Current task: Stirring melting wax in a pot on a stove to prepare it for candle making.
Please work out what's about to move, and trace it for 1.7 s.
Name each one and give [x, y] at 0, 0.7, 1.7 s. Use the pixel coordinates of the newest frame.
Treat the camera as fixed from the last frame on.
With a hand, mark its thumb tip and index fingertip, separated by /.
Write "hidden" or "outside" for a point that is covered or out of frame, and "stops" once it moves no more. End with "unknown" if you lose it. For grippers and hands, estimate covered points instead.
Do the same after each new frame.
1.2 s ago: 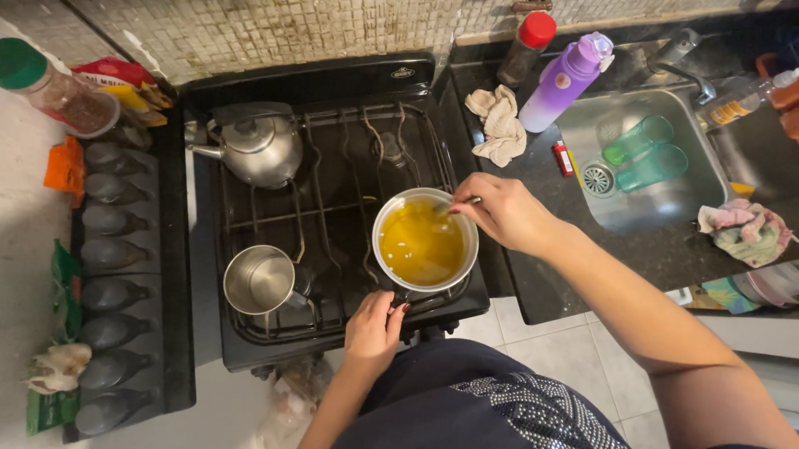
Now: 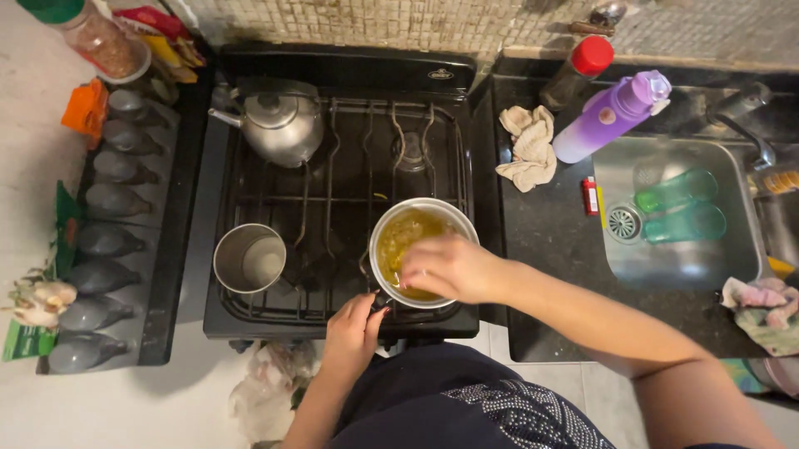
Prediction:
metal stirring spoon: [398, 274] [422, 227] [450, 248]
right hand: [410, 275]/[414, 270] [430, 226]/[431, 221] [461, 253]/[462, 251]

